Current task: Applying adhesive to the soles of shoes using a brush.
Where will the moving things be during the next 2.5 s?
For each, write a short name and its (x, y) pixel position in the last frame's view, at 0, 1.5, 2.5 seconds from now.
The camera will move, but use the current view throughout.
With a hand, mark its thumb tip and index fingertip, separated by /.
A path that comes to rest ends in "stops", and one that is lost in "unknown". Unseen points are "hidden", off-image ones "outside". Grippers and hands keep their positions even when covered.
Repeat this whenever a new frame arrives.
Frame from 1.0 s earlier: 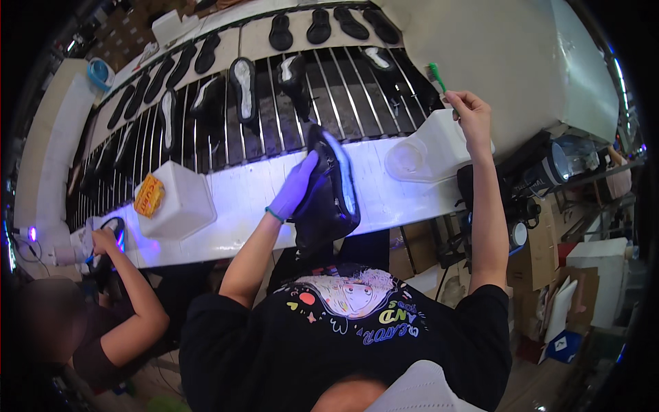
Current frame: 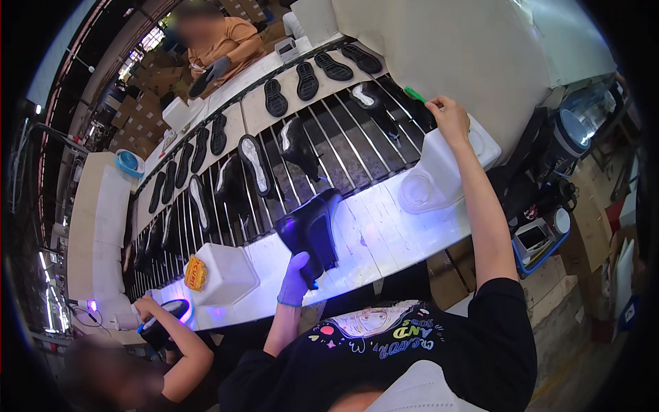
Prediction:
black ankle boot: (311, 232) (336, 136) (336, 136)
green adhesive brush: (419, 98) (414, 102) (362, 196)
left hand: (304, 256)/(314, 238) (358, 216)/(354, 202) (358, 215)/(359, 206)
right hand: (427, 104)/(431, 105) (421, 107)/(427, 108) (368, 199)/(360, 203)

